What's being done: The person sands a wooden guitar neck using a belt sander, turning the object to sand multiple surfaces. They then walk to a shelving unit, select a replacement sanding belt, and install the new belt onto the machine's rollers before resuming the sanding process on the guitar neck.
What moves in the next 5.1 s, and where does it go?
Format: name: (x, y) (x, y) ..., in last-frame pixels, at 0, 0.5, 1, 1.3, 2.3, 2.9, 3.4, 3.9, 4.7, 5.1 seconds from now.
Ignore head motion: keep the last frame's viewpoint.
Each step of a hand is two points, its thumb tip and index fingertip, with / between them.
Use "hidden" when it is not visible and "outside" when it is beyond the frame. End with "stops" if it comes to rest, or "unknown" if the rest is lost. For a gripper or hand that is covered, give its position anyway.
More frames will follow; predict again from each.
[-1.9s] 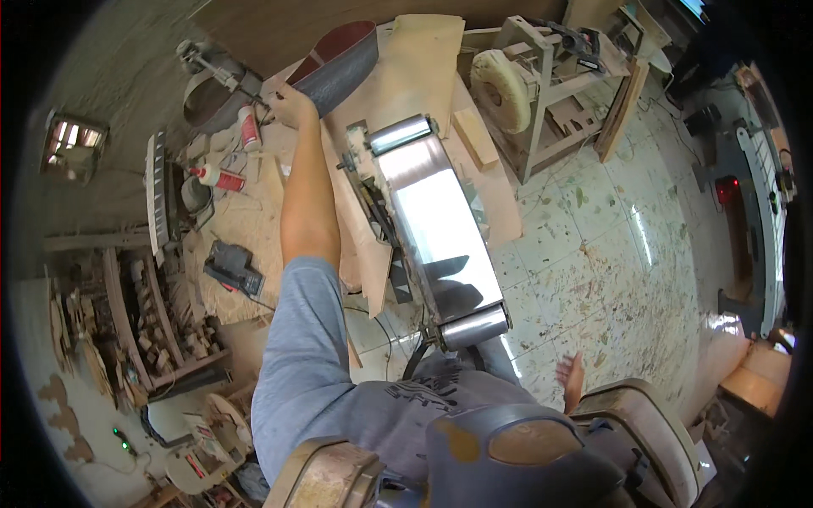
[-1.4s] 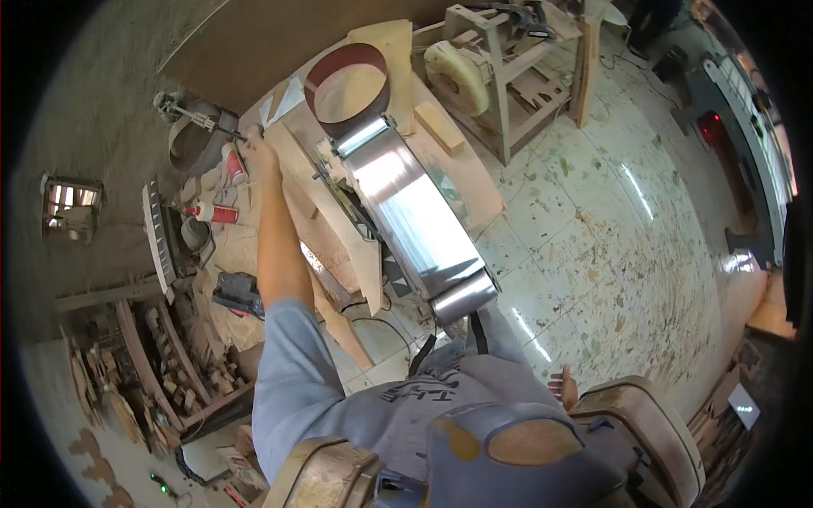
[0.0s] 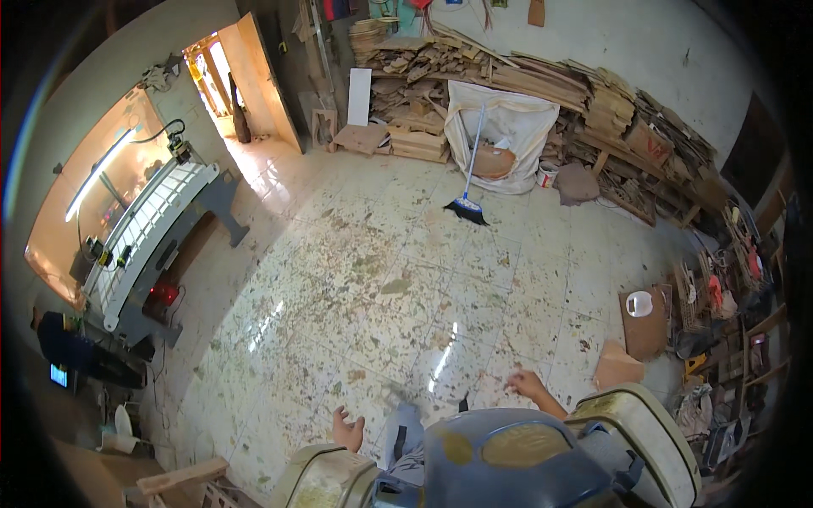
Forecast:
left hand: (362, 419)/(340, 407) (388, 269)/(376, 252) (430, 267)/(429, 259) (428, 259)/(428, 256) (510, 218)/(508, 217) (534, 232)/(528, 233) (614, 267)/(612, 267) (656, 310)/(650, 310) unknown
right hand: (505, 379)/(507, 383) (506, 362)/(510, 361) (491, 391)/(492, 390) (485, 375)/(490, 374) (460, 335)/(455, 350) (553, 344)/(551, 355) (579, 358)/(572, 369) (607, 412)/(598, 421) (740, 372)/(737, 378) (765, 368)/(763, 373)

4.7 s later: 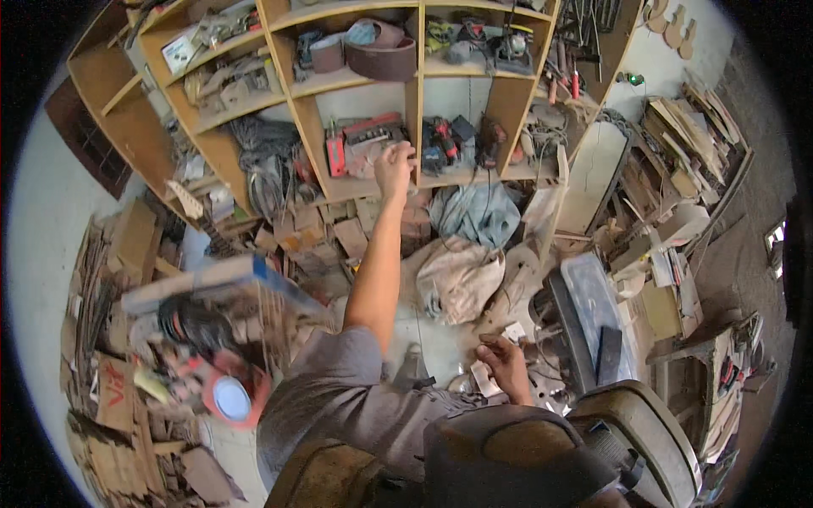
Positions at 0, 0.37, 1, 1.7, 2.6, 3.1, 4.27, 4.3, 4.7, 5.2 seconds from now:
coiled sanding belt with light blue backing: (375, 34) (375, 34) (373, 34) (366, 25) outside outside stops
dark sanding belt with red backing: (381, 55) (381, 55) (381, 55) (381, 55) (381, 55) (381, 55) (381, 51) (380, 51) (381, 57) (377, 32)
left hand: (404, 142)/(407, 143) (377, 95)/(381, 98) (384, 41)/(363, 41) (376, 42)/(367, 38) (319, 3)/outside (313, 6)/(307, 9) (389, 57)/(388, 49) (390, 57)/(388, 49) (366, 34)/(369, 31) (368, 7)/(373, 3)
right hand: (480, 348)/(482, 340) (471, 242)/(474, 236) (454, 144)/(455, 140) (405, 70)/(408, 57) (400, 72)/(402, 63) (414, 35)/(409, 34) (420, 61)/(406, 47) (421, 61)/(406, 47) (406, 69)/(408, 58) (376, 95)/(412, 57)

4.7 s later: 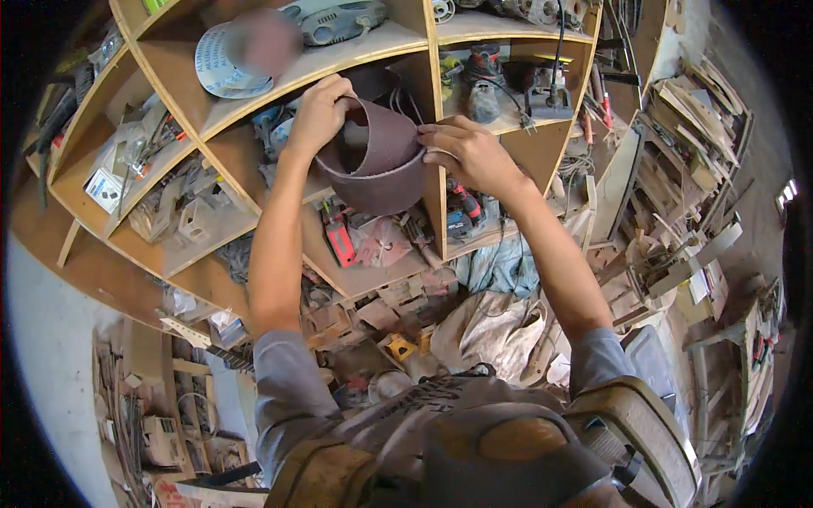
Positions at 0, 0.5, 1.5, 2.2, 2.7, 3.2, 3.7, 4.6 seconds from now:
dark sanding belt with red backing: (379, 133) (376, 111) (386, 167) (621, 345) (682, 467) outside (682, 507) hidden
left hand: (347, 101)/(351, 95) (347, 67)/(354, 59) (308, 41)/(272, 43) (645, 179)/(647, 189) (728, 431)/(733, 411) outside (706, 475)/(701, 476) unknown
right hand: (427, 159)/(425, 136) (393, 208)/(431, 136) (517, 221)/(468, 207) (595, 449)/(578, 432) outside outside unknown

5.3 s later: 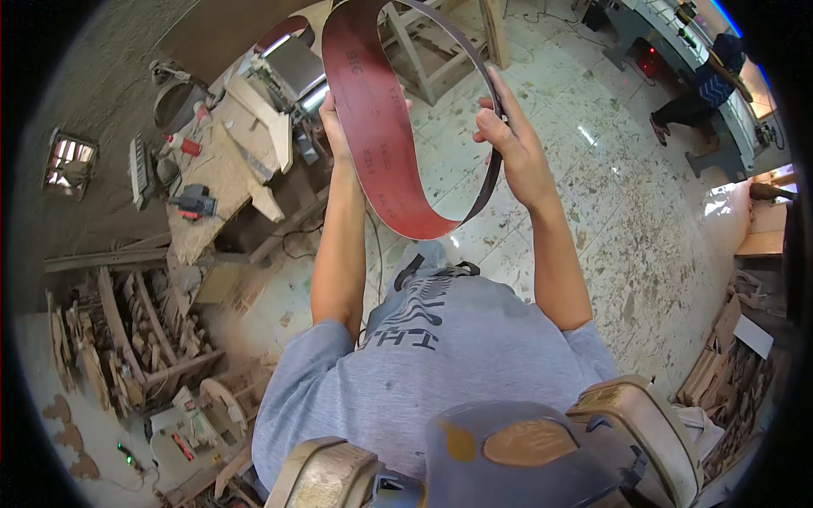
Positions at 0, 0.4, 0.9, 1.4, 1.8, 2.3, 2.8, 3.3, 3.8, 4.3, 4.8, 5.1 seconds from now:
dark sanding belt with red backing: (412, 117) (385, 30) (331, 7) (324, 4) (322, 7) (303, 19) (296, 27) (293, 33) (287, 34) (267, 10) stops
left hand: (331, 89)/(378, 75) (320, 19)/(360, 8) (262, 15)/outside (257, 25)/(287, 5) (256, 29)/(285, 9) (231, 56)/(254, 31) (225, 63)/(248, 36) (216, 39)/(245, 10) (210, 50)/(227, 22) (161, 58)/(173, 18) (166, 75)/(176, 37) (170, 75)/(179, 39)
right hand: (483, 116)/(493, 72) (450, 9)/outside outside outside outside outside outside outside outside outside outside outside

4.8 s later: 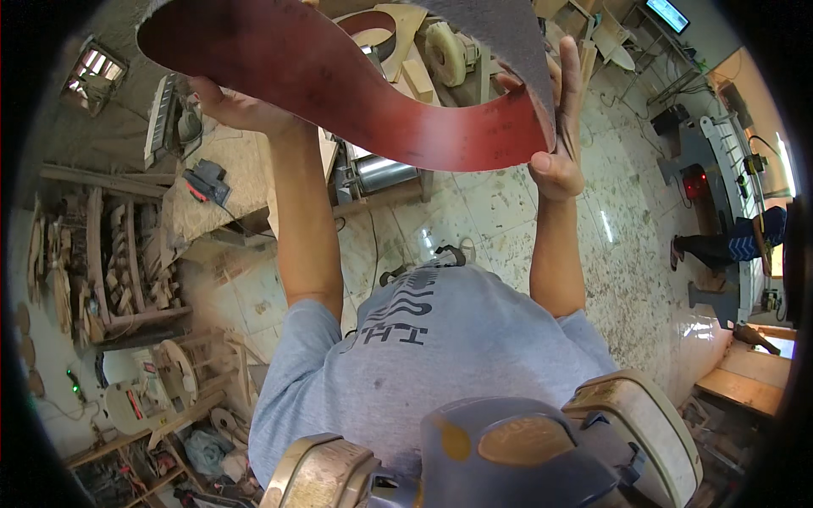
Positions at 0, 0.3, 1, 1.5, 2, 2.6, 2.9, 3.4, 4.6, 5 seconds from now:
dark sanding belt with red backing: (362, 70) (364, 64) (347, 64) (338, 66) (342, 61) (371, 37) (389, 30) (445, 27) (451, 41) (457, 41)
left hand: (194, 92)/(220, 32) (202, 86)/(227, 30) (194, 96)/(222, 37) (193, 100)/(218, 42) (203, 105)/(233, 43) (224, 119)/(243, 61) (243, 105)/(257, 50) (276, 97)/(314, 39) (302, 98)/(353, 55) (300, 111)/(370, 61)
right hand: (534, 157)/(566, 40) (536, 155)/(571, 36) (520, 147)/(558, 29) (513, 145)/(547, 26) (524, 110)/(534, 2) (529, 39)/outside (536, 27)/outside (590, 25)/outside (607, 16)/outside (608, 14)/outside

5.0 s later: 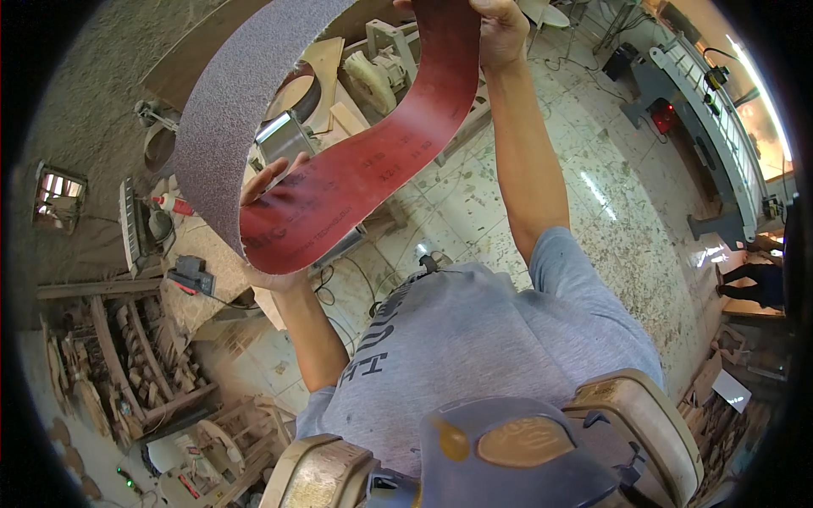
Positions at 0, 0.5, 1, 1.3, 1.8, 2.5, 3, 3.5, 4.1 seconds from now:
dark sanding belt with red backing: (324, 127) (327, 130) (330, 113) (351, 125) (311, 145) (322, 163) (344, 170) (346, 168) (333, 168)
left hand: (219, 253)/(264, 169) (237, 246)/(271, 175) (289, 208)/(310, 186) (298, 106)/(311, 144) (236, 115)/(232, 127) (286, 115)/(268, 124) (309, 128)/(291, 130) (329, 174)/(303, 154) (363, 238)/(340, 204)
right hand: (488, 2)/outside (486, 7)/outside (438, 23)/(419, 23) (385, 64)/(372, 68) (351, 116)/(342, 109) (335, 150)/(330, 142) (364, 164)/(358, 157) (389, 206)/(381, 206) (382, 203)/(373, 196)

